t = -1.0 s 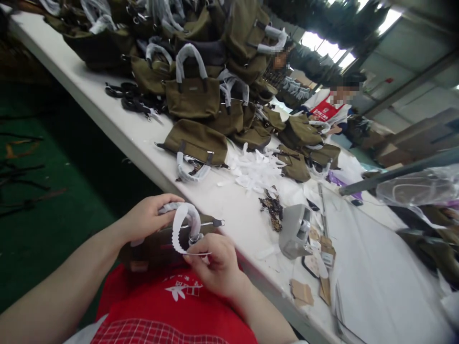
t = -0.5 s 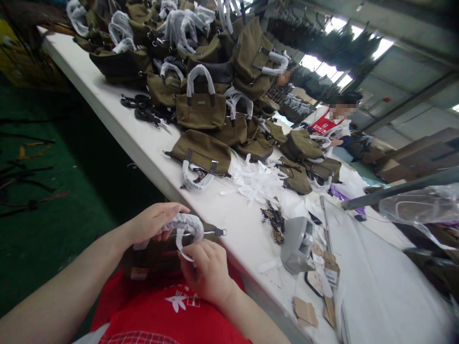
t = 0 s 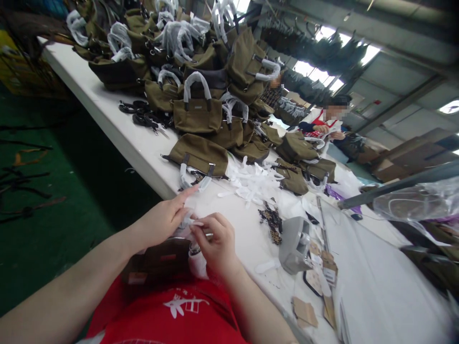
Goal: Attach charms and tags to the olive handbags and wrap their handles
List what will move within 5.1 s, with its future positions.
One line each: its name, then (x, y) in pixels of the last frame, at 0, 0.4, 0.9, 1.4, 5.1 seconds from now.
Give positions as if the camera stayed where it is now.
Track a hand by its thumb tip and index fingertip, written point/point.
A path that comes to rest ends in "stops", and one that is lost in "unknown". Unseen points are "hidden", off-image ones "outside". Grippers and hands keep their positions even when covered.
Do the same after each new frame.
narrow white wrapping strip: (189, 219) (188, 219) (184, 228) (186, 229) hidden
left hand: (189, 208)/(196, 191) (193, 217)/(193, 223) (189, 216)/(187, 226) (192, 219)/(185, 233) unknown
right hand: (195, 226)/(194, 228) (192, 216)/(195, 219) (188, 215)/(187, 219) (189, 212)/(193, 221) unknown

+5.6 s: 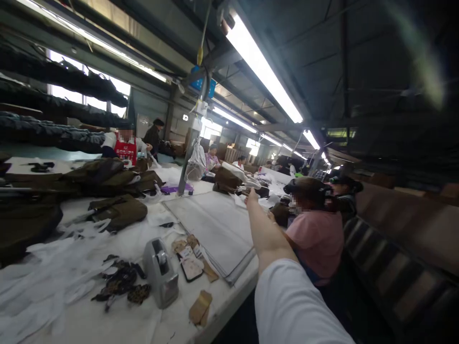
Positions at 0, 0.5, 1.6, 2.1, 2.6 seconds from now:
olive handbag with white-wrapped handles: (227, 180) (242, 190) hidden hidden hidden
right hand: (232, 192)/(232, 194) (145, 227)/(147, 232) outside unknown

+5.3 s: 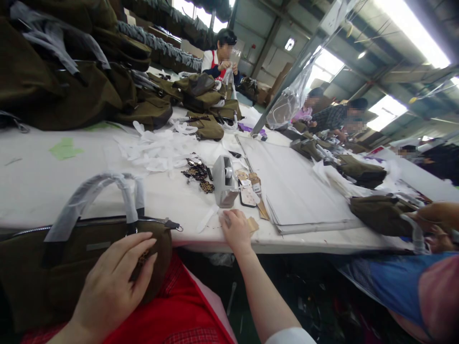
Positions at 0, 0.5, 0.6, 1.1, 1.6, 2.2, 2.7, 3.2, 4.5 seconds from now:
olive handbag with leopard bear charm: hidden (89, 267) (89, 267) (89, 267) (89, 267) (89, 267) (89, 267) (80, 271) (80, 277)
right hand: (224, 218)/(224, 213) (228, 214)/(226, 214) (227, 214)/(226, 214) (228, 214)/(226, 213) (154, 309)/(127, 296) (140, 315)/(133, 316) (142, 297)/(120, 311) (143, 257)/(137, 264) (134, 262)/(133, 271)

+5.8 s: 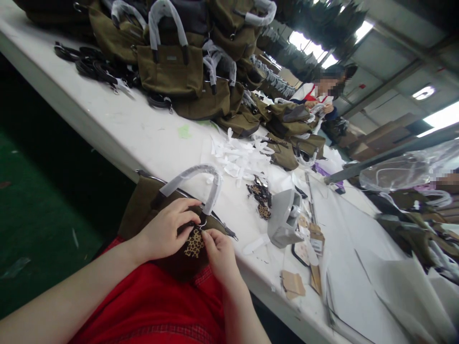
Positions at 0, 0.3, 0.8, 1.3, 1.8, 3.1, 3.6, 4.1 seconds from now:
left hand: (189, 224)/(198, 226) (194, 227)/(202, 228) (184, 227)/(194, 224) (182, 235)/(187, 235) (192, 226)/(193, 228) (196, 218)/(193, 228) (186, 201)/(187, 209) (193, 211)/(192, 210)
right hand: (204, 233)/(199, 242) (204, 232)/(201, 243) (203, 233)/(202, 245) (194, 241)/(187, 243) (200, 232)/(195, 240) (201, 228)/(195, 237) (202, 231)/(200, 222) (200, 228)/(201, 230)

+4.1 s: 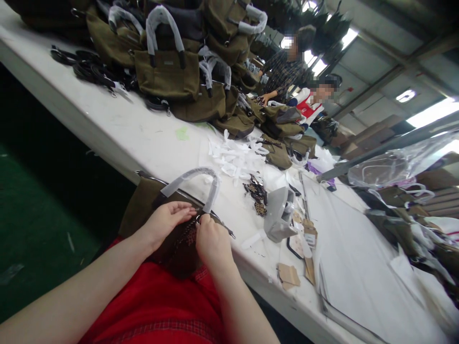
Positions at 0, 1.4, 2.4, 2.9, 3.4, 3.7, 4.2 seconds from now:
olive handbag with leopard bear charm: (169, 225) (172, 226) (170, 225) (178, 224) (175, 226) stops
left hand: (193, 208)/(192, 208) (197, 226)/(198, 227) (201, 208)/(202, 211) (208, 238)/(201, 240) (206, 245)/(200, 252) (205, 250)/(201, 257) (204, 249)/(199, 258)
right hand: (200, 225)/(201, 226) (203, 228)/(200, 235) (208, 229)/(209, 228) (220, 230)/(213, 237) (206, 250)/(200, 257) (204, 253)/(199, 263) (203, 252)/(201, 267)

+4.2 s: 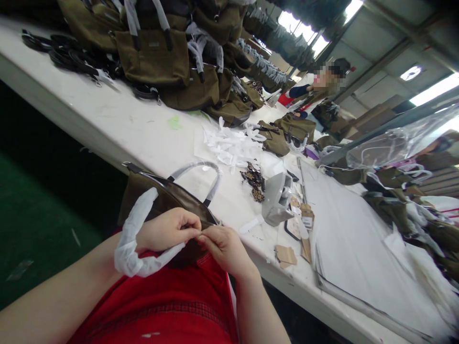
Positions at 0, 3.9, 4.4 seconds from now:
olive handbag with leopard bear charm: (169, 214) (175, 198) (167, 211)
white tissue paper sheet: hidden (292, 155) (131, 254)
left hand: (200, 234)/(197, 242) (202, 213)/(199, 219) (87, 199)/(134, 229)
right hand: (199, 237)/(199, 251) (273, 195)/(268, 177) (165, 316)/(155, 289)

